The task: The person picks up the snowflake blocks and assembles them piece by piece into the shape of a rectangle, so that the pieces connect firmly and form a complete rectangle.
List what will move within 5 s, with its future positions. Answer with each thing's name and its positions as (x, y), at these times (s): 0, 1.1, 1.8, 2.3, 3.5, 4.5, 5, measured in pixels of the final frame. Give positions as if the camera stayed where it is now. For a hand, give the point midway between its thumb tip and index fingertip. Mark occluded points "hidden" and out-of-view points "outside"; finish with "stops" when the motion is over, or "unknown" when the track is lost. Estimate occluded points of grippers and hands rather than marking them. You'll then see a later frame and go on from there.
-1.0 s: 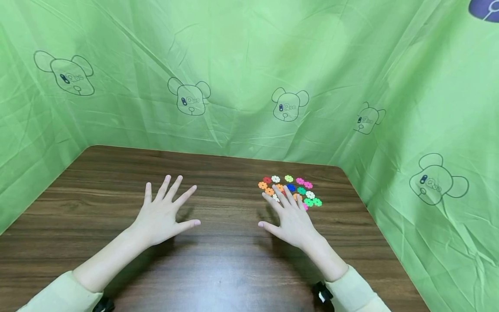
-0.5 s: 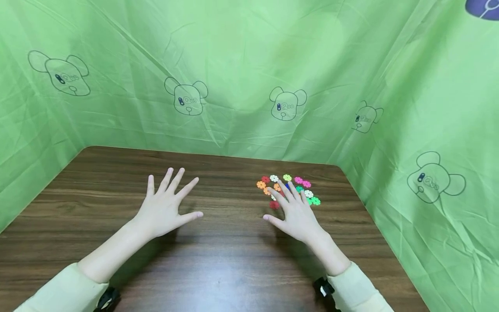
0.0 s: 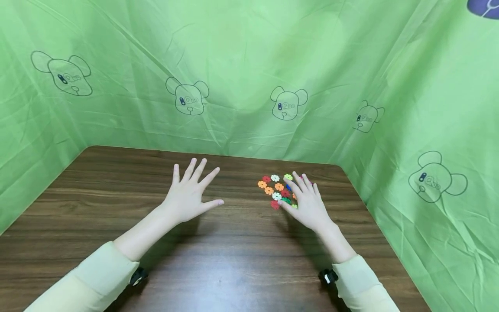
orange snowflake block: (262, 184) (262, 184) (262, 185) (257, 191) (245, 191) (223, 183) (220, 183)
blue snowflake block: (288, 187) (288, 187) (290, 186) (290, 186) (286, 178) (258, 182) (247, 185)
left hand: (219, 185) (259, 185) (262, 190) (257, 194) (246, 192) (222, 186) (219, 185)
right hand: (280, 192) (292, 186) (290, 188) (290, 188) (286, 178) (259, 180) (246, 182)

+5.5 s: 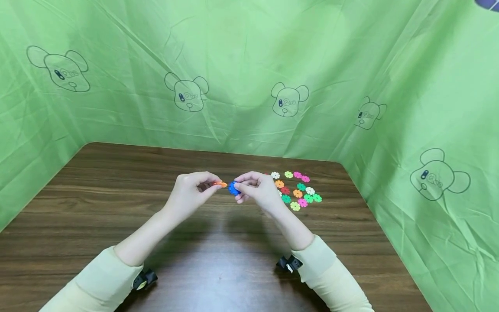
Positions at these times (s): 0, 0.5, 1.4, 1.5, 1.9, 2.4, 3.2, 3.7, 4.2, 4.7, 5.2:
orange snowflake block: (221, 185) (222, 189) (222, 192) (220, 190) (209, 188) (202, 187) (202, 187) (203, 188) (203, 184) (204, 182) (207, 183)
blue snowflake block: (234, 188) (232, 192) (233, 196) (231, 196) (220, 192) (213, 191) (212, 190) (214, 190) (214, 188) (216, 185) (219, 186)
red snowflake block: (276, 202) (276, 202) (276, 202) (276, 202) (276, 202) (276, 202) (276, 202) (276, 201) (275, 200) (273, 184) (259, 179)
left hand: (220, 187) (221, 192) (222, 194) (220, 194) (210, 191) (203, 191) (203, 191) (204, 192) (204, 189) stops
right hand: (233, 184) (229, 188) (230, 188) (232, 187) (251, 184) (270, 192) (274, 203) (274, 203) (274, 199) (271, 187) (257, 180)

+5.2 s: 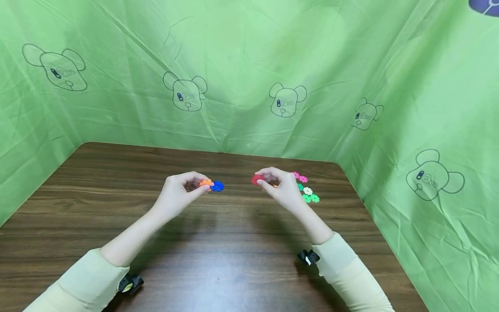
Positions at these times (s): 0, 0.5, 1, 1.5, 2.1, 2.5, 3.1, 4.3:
orange snowflake block: (206, 183) (212, 182) (214, 184) (214, 186) (215, 187) (213, 189) (205, 187) (200, 187)
red snowflake block: (257, 179) (242, 184) (239, 185) (237, 185) (236, 187) (234, 187) (227, 186) (221, 186)
left hand: (206, 187) (214, 186) (215, 187) (218, 190) (221, 191) (225, 193) (217, 190) (213, 189)
right hand: (255, 180) (241, 184) (237, 186) (235, 188) (234, 190) (234, 190) (253, 182) (277, 194)

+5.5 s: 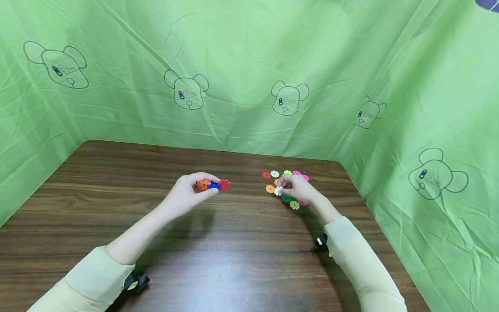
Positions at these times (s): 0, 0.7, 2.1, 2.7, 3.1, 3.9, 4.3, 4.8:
blue snowflake block: (214, 185) (217, 181) (222, 184) (214, 183) (214, 185) (214, 187) (209, 190) (206, 191)
red snowflake block: (225, 185) (228, 179) (232, 183) (226, 184) (226, 185) (225, 188) (221, 192) (217, 193)
white snowflake block: (278, 191) (267, 172) (240, 183) (234, 185) (234, 185) (235, 187) (231, 193) (227, 193)
left hand: (216, 188) (220, 182) (226, 186) (226, 186) (227, 187) (225, 191) (221, 195) (217, 196)
right hand: (278, 190) (267, 171) (240, 181) (235, 183) (236, 183) (251, 180) (268, 181) (281, 192)

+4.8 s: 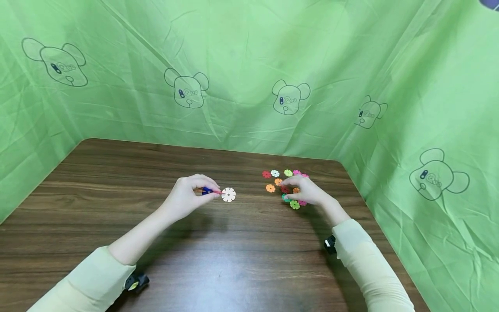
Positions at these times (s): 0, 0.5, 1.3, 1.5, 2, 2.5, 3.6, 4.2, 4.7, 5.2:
red snowflake block: (218, 192) (216, 192) (217, 192) (218, 193) (215, 189) (217, 185) (223, 182) (222, 188) (222, 187) (214, 186)
white snowflake block: (228, 194) (227, 194) (228, 195) (228, 195) (225, 191) (227, 186) (233, 184) (231, 190) (231, 188) (223, 187)
green snowflake block: (285, 198) (286, 197) (284, 199) (285, 198) (284, 187) (274, 176) (245, 182) (243, 188) (243, 187) (234, 185)
left hand: (218, 195) (217, 195) (217, 195) (217, 195) (215, 193) (217, 189) (223, 185) (225, 191) (225, 190) (216, 189)
right hand: (281, 192) (287, 199) (283, 201) (284, 200) (282, 190) (271, 179) (243, 184) (238, 191) (242, 188) (267, 186)

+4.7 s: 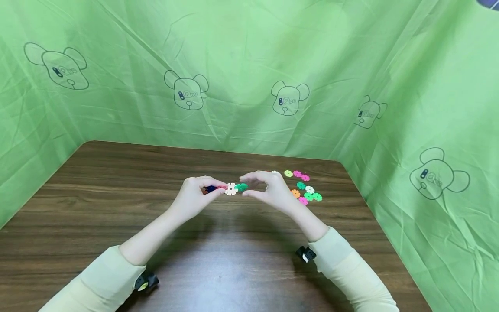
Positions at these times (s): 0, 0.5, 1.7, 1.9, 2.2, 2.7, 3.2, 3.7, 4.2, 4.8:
orange snowflake block: (204, 190) (195, 190) (194, 189) (195, 190) (196, 190) (195, 189) (196, 188) (197, 188) stops
green snowflake block: (242, 187) (233, 185) (232, 185) (233, 185) (232, 185) (232, 183) (233, 183) stops
orange snowflake block: (270, 189) (270, 189) (271, 190) (271, 190) (272, 189) (273, 179) (271, 169) (260, 168) (251, 175) (246, 182)
right hand: (241, 188) (266, 186) (270, 191) (270, 191) (271, 190) (272, 179) (269, 168) (259, 165) (251, 173) (244, 178)

